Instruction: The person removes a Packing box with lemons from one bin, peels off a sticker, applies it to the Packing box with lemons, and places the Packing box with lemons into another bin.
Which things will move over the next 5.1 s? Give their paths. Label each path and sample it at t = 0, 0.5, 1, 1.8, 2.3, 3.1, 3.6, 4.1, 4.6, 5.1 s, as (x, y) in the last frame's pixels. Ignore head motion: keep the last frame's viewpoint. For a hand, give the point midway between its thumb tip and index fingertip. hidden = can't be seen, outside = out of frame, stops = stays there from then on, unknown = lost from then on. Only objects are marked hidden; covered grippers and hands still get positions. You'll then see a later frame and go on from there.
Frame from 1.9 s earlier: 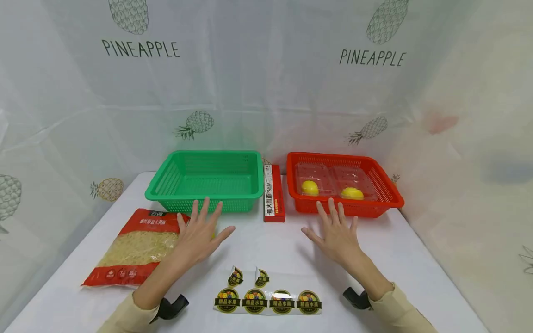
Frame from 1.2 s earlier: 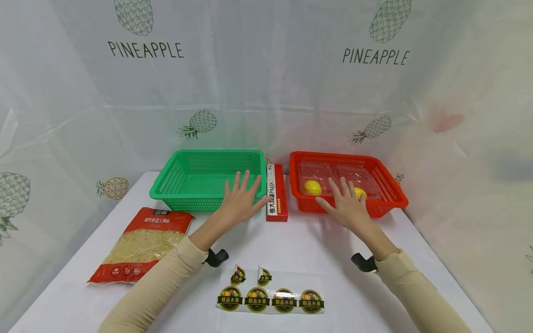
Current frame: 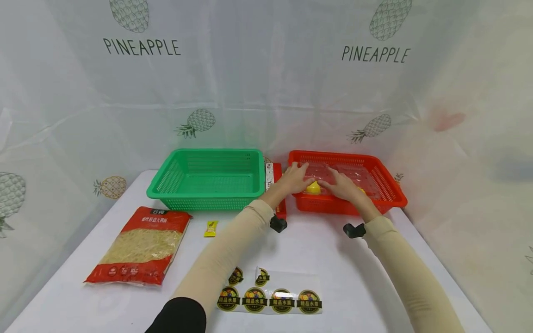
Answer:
clear plastic box with a lemon: (317, 178) (321, 178) (318, 178) (318, 178) (319, 177) (315, 174) (315, 171) (311, 173) (303, 176) (295, 185)
left hand: (315, 172) (321, 174) (317, 187) (319, 190) (317, 184) (307, 168) (304, 164) (294, 164) (280, 167) (265, 170)
right hand: (326, 174) (328, 175) (329, 180) (327, 183) (332, 182) (331, 169) (336, 160) (340, 158) (334, 166) (330, 175)

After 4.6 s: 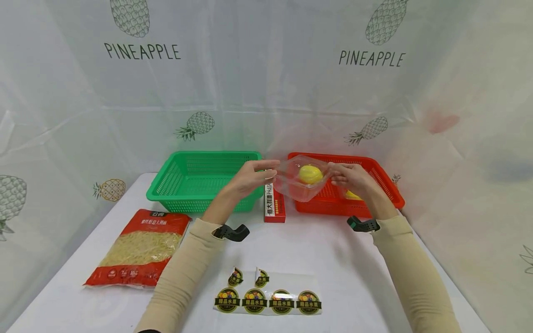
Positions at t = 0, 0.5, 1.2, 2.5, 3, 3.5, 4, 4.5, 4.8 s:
clear plastic box with a lemon: (301, 178) (294, 186) (286, 204) (274, 236) stops
left hand: (279, 168) (264, 172) (256, 191) (251, 217) (251, 215) (246, 215) (239, 225) (241, 262) (243, 278)
right hand: (332, 167) (328, 176) (322, 204) (307, 235) (306, 239) (304, 231) (301, 234) (276, 269) (264, 281)

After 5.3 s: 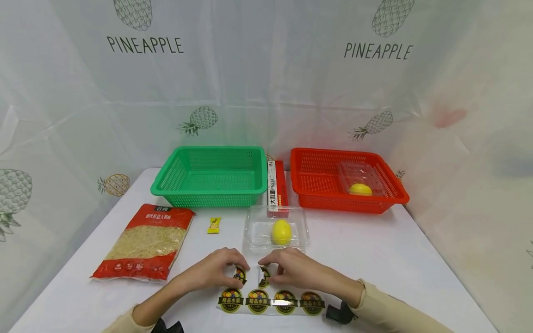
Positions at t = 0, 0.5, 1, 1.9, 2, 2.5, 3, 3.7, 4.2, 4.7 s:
round black and gold sticker: (264, 277) (265, 280) (264, 285) (267, 265) (270, 262) (274, 240) (268, 227) (265, 209) (263, 210) (262, 215)
left hand: (247, 284) (245, 288) (244, 290) (247, 286) (249, 282) (261, 249) (267, 224) (259, 209) stops
right hand: (264, 279) (262, 279) (265, 280) (275, 262) (277, 259) (276, 239) (269, 223) (271, 212) (269, 212) (268, 217)

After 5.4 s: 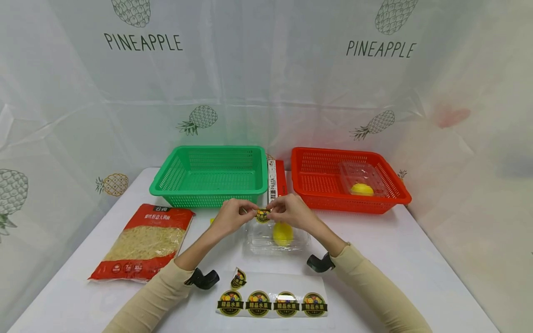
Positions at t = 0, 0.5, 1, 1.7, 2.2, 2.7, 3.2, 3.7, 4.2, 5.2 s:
round black and gold sticker: (262, 216) (262, 215) (263, 217) (265, 215) (264, 214) (264, 214) (269, 211) (279, 216) (280, 220) (281, 221)
left hand: (258, 213) (258, 214) (258, 214) (261, 213) (262, 213) (263, 214) (266, 213) (275, 215) (274, 219) (276, 221)
right hand: (268, 216) (267, 217) (267, 217) (268, 214) (268, 213) (268, 212) (273, 207) (284, 213) (286, 218) (285, 221)

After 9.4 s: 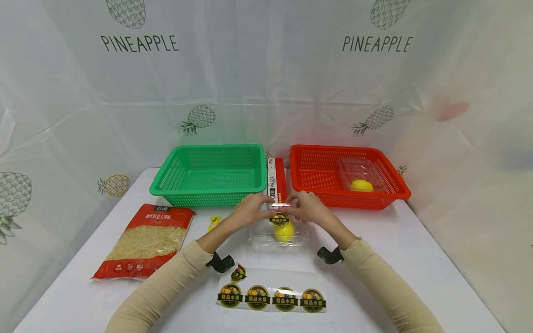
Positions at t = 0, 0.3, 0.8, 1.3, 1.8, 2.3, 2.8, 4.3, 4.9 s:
clear plastic box with a lemon: (279, 228) (279, 228) (279, 228) (279, 228) (278, 228) (277, 217) (268, 209) (238, 169) (239, 166)
round black and gold sticker: (279, 218) (279, 219) (279, 218) (279, 218) (280, 219) (279, 210) (268, 198) (239, 157) (239, 156)
left hand: (277, 210) (275, 213) (274, 212) (257, 205) (256, 207) (250, 202) (243, 193) (219, 165) (222, 161)
right hand: (284, 212) (287, 214) (288, 211) (309, 223) (308, 229) (310, 219) (301, 201) (258, 163) (255, 162)

